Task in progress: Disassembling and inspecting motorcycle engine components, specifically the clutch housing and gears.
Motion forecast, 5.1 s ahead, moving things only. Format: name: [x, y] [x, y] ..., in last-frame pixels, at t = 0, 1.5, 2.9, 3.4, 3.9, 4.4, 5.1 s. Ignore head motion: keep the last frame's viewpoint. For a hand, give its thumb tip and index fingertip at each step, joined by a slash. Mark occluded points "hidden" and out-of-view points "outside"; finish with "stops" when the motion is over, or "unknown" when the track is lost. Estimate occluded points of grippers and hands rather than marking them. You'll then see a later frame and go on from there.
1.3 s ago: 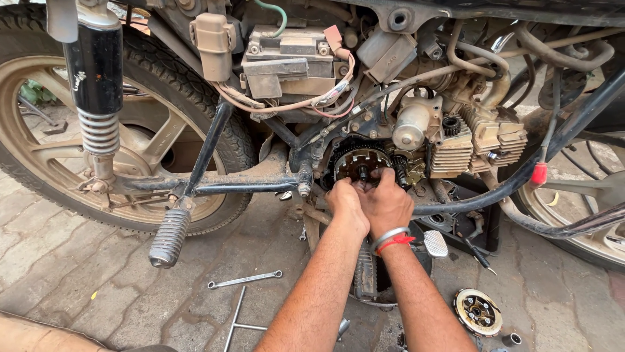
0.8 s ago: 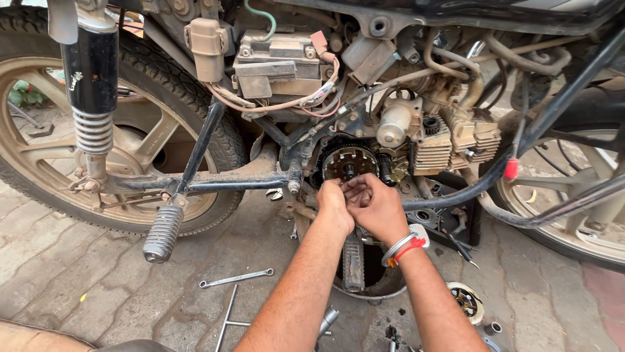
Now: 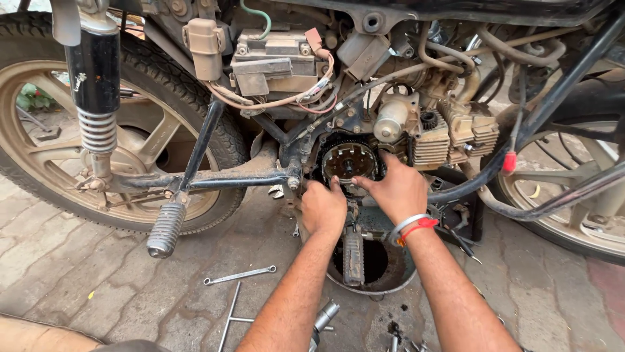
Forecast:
clutch basket with ring gear: [350, 164] [347, 185] outside outside outside outside outside
left hand: [337, 177]/[318, 190] [321, 193]/[317, 201] outside [504, 249]/[473, 237] [403, 234]/[387, 239] [416, 253]/[391, 255] [460, 279]/[431, 286]
right hand: [353, 180]/[383, 160] [345, 192]/[377, 173] outside outside outside outside outside

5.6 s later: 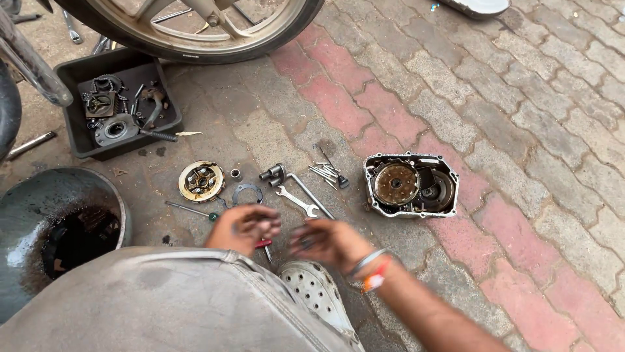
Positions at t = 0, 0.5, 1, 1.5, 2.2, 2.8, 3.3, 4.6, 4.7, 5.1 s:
left hand: [268, 228]/[278, 216] [288, 241]/[307, 221] [271, 225]/[274, 216] [240, 224]/[234, 219] [208, 195]/[202, 189] outside outside outside outside outside
right hand: [310, 219]/[296, 233] [304, 222]/[290, 218] [369, 188]/[364, 188] [381, 185]/[382, 180] [388, 159]/[384, 151] outside outside outside outside outside

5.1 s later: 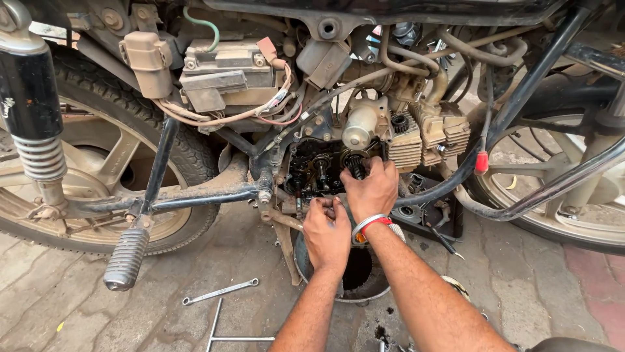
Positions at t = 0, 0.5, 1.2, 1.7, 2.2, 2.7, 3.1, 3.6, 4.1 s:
small dark drive gear: [355, 165] [357, 165] [362, 187] [402, 196] outside outside hidden hidden hidden
left hand: [338, 201]/[331, 207] [337, 202]/[332, 209] [336, 203]/[332, 211] [340, 205]/[333, 213] [336, 217]/[324, 224] [327, 222]/[317, 229] [327, 226]/[321, 231] [336, 219]/[324, 225] [334, 201]/[326, 207]
right hand: [345, 172]/[367, 167] [344, 171]/[368, 162] [349, 189]/[371, 182] [390, 220]/[390, 192] outside outside outside outside [474, 220]/[482, 206]

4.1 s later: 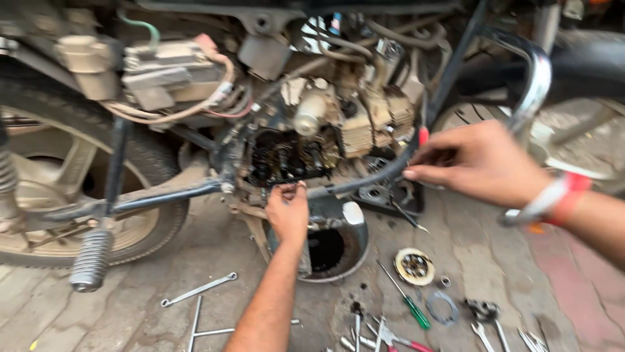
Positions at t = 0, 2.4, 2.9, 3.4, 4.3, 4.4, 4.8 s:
T-handle socket wrench: [357, 333] [357, 333] [363, 344] [344, 316] [258, 192] [258, 190] [252, 189]
left hand: [301, 183]/[295, 190] [336, 216]/[313, 201] outside unknown

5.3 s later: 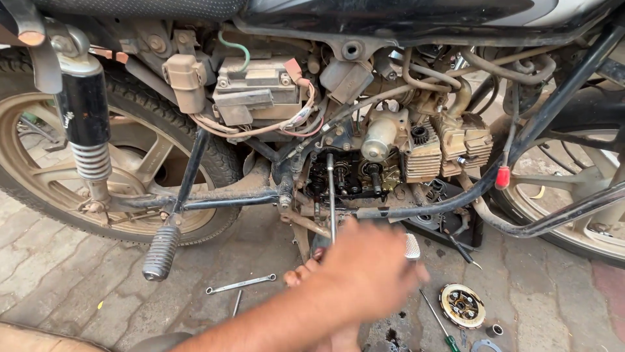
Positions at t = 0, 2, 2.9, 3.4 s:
T-handle socket wrench: [332, 210] [313, 194] [337, 233] [343, 236]
left hand: [417, 275]/[384, 261] [353, 269]/[329, 276] [339, 200]/[348, 204] [342, 185]/[339, 193]

